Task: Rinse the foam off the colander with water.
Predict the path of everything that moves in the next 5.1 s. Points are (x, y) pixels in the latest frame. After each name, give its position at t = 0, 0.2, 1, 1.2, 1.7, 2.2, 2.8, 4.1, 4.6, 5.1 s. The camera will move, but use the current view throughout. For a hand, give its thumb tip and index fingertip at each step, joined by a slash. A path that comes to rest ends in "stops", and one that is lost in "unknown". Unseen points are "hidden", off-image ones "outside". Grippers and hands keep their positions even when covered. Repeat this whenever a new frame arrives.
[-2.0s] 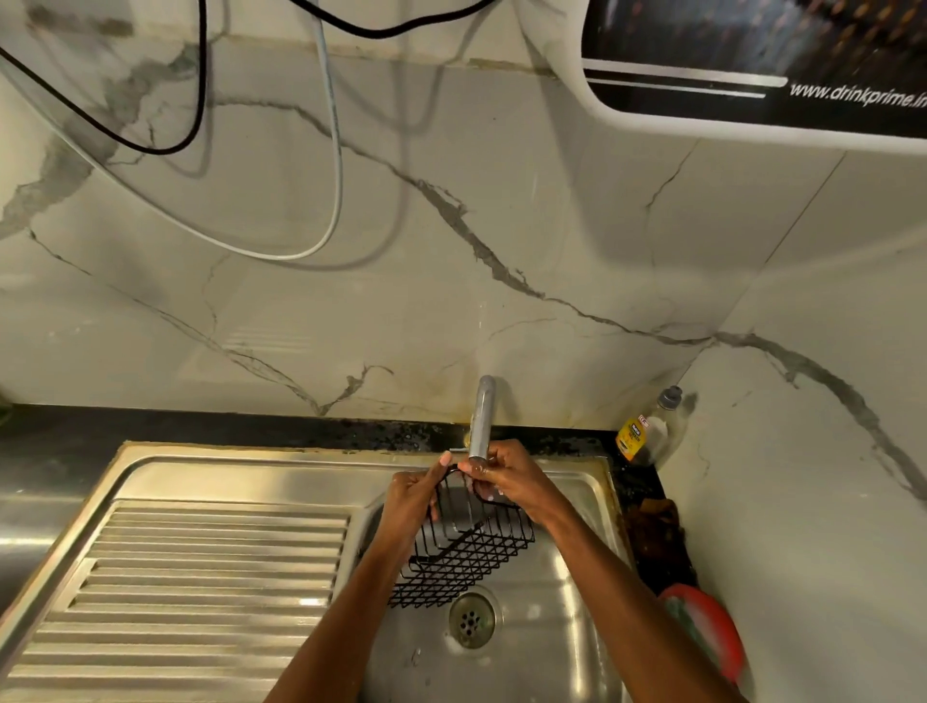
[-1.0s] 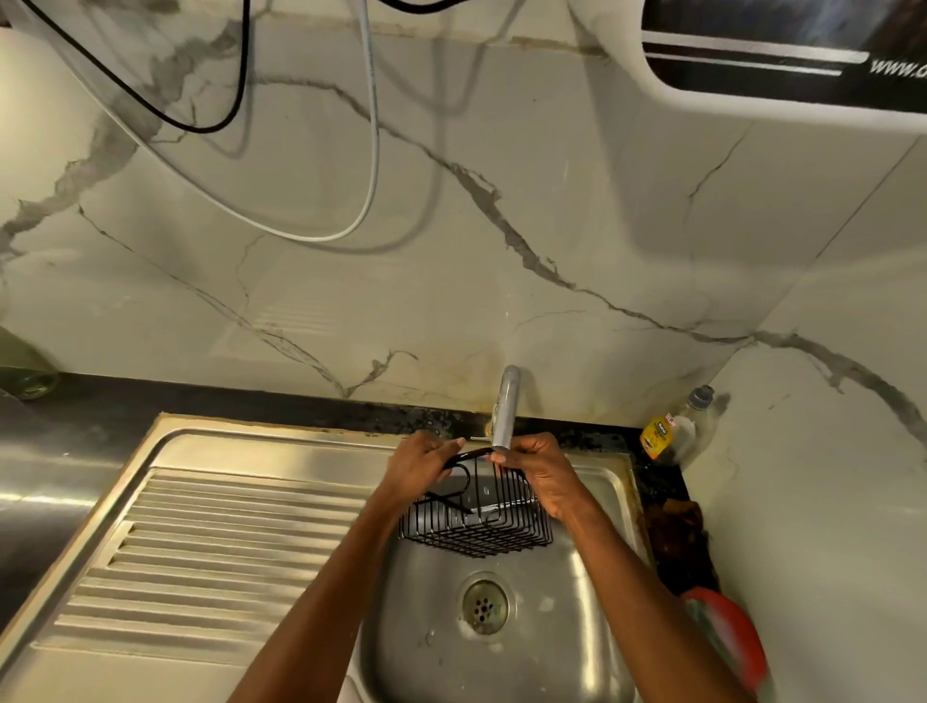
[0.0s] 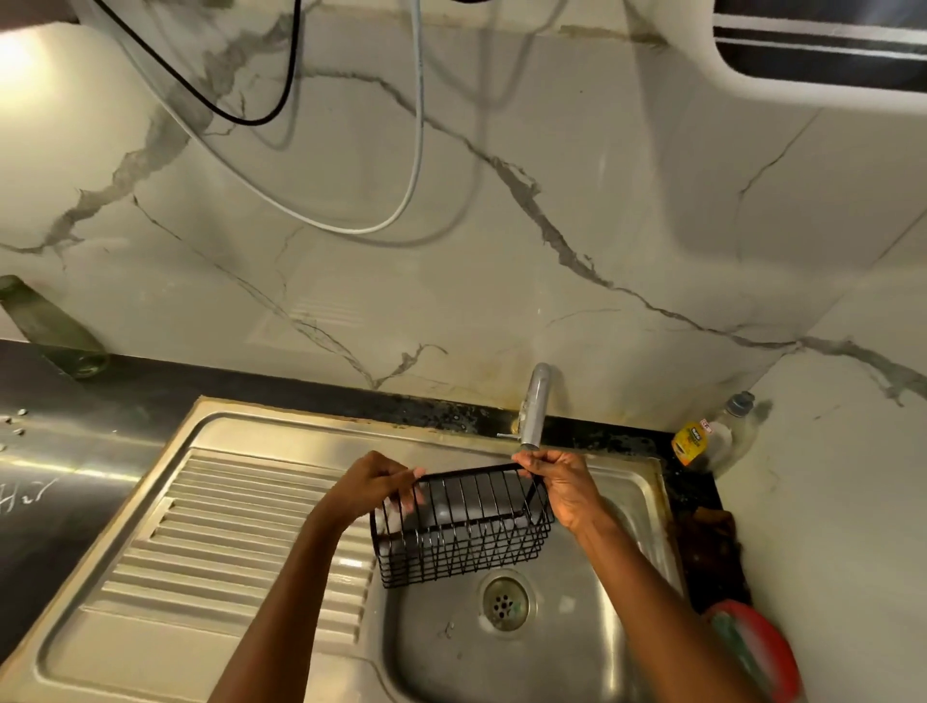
black wire basket colander: (462, 525) (459, 524) (469, 523) (478, 528) (522, 526) (568, 542) (558, 543) (609, 530) (504, 525) (440, 530)
left hand: (423, 469)/(415, 499) (455, 466)/(441, 495) (431, 471)/(427, 506) (426, 469)/(449, 497) (491, 438)/(492, 462) (507, 495)/(505, 500) (489, 484)/(496, 473) (547, 456)/(517, 468) (423, 497)/(435, 514) (364, 534)/(357, 490)
right hand: (521, 464)/(518, 457) (513, 458)/(510, 455) (525, 448)/(516, 451) (537, 471)/(521, 463) (561, 477)/(551, 480) (513, 552)/(511, 541) (625, 524)/(628, 535) (695, 536)/(710, 509) (568, 508)/(557, 503) (506, 486)/(492, 465)

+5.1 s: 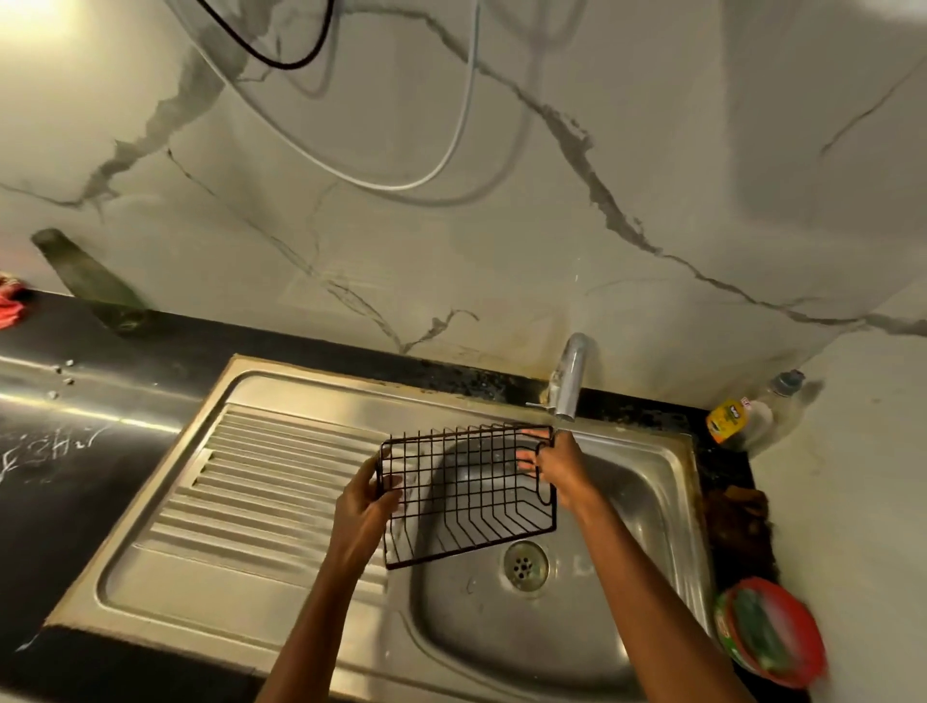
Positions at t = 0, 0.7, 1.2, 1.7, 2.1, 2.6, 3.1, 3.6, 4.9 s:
black wire basket colander: (468, 494) (467, 473) (525, 477) (571, 480) (484, 500) (467, 475) (460, 483) (464, 482) (533, 552)
left hand: (395, 494)/(388, 452) (412, 520)/(392, 449) (429, 474)/(450, 471) (505, 450)/(505, 466) (426, 483)/(415, 491) (404, 460)/(409, 468) (409, 469)/(407, 471) (410, 472)/(411, 473) (473, 499)/(471, 512)
right hand: (535, 455)/(521, 433) (530, 429)/(525, 417) (603, 489)/(604, 456) (667, 527)/(656, 469) (574, 467)/(559, 449) (550, 424)/(559, 416) (541, 415)/(541, 399) (572, 418)/(566, 408) (618, 534)/(612, 544)

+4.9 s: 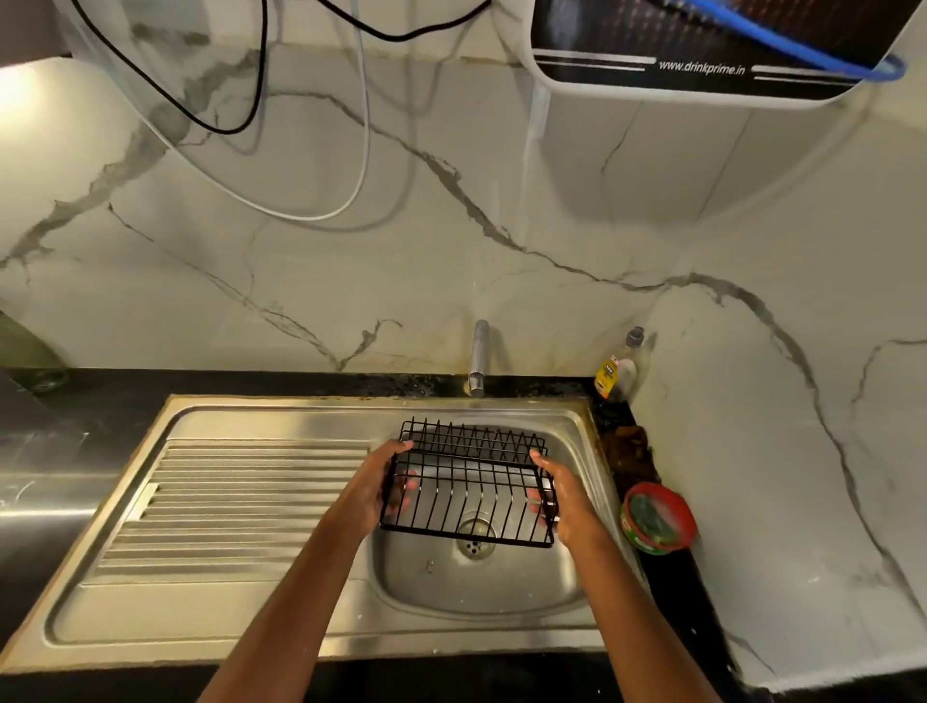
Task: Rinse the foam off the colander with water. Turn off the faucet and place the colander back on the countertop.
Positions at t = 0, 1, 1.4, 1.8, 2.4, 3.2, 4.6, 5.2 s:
black wire basket colander: (469, 483) (454, 461) (458, 467) (458, 447) (466, 486) (471, 504) (463, 481) (400, 494)
left hand: (414, 445)/(415, 462) (393, 404)/(382, 433) (398, 434)/(394, 447) (395, 425)/(391, 424) (421, 477)/(413, 478) (428, 495)/(417, 498) (412, 497)/(410, 478) (359, 508)/(356, 521)
right hand: (529, 453)/(530, 470) (520, 438)/(520, 451) (532, 447)/(539, 444) (539, 443)/(551, 425) (549, 484)/(551, 466) (561, 496)/(557, 479) (533, 480)/(526, 475) (473, 474)/(464, 471)

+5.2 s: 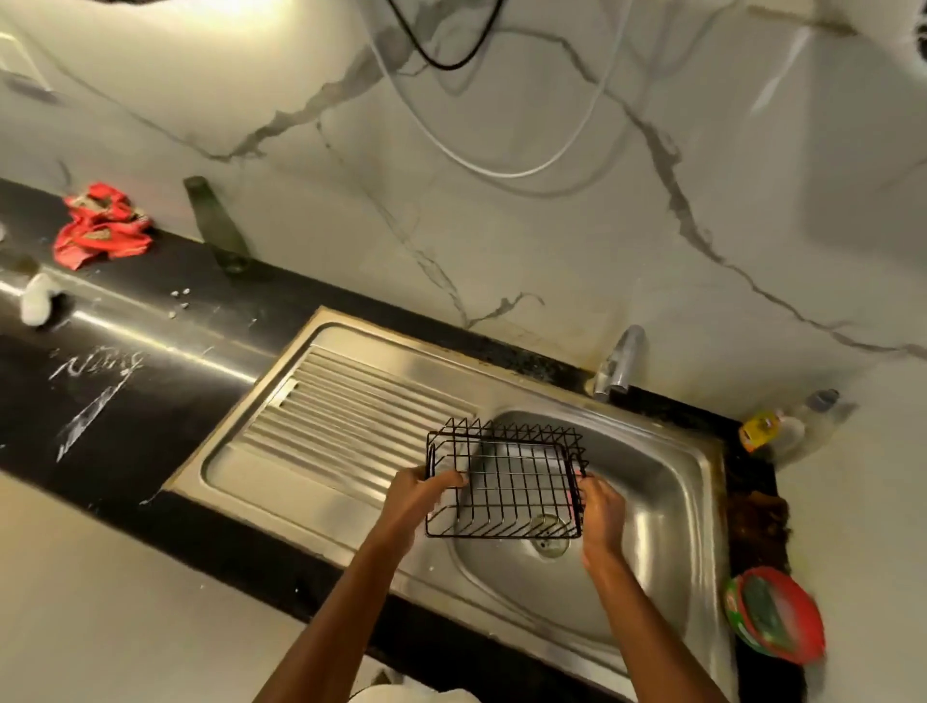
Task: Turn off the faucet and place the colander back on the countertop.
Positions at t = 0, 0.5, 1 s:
black wire basket colander: (504, 480) (418, 433) (383, 430)
left hand: (467, 482)/(458, 489) (391, 460)/(385, 465) (374, 458)/(370, 484)
right hand: (579, 487)/(571, 480) (467, 382)/(461, 382) (407, 373)/(410, 374)

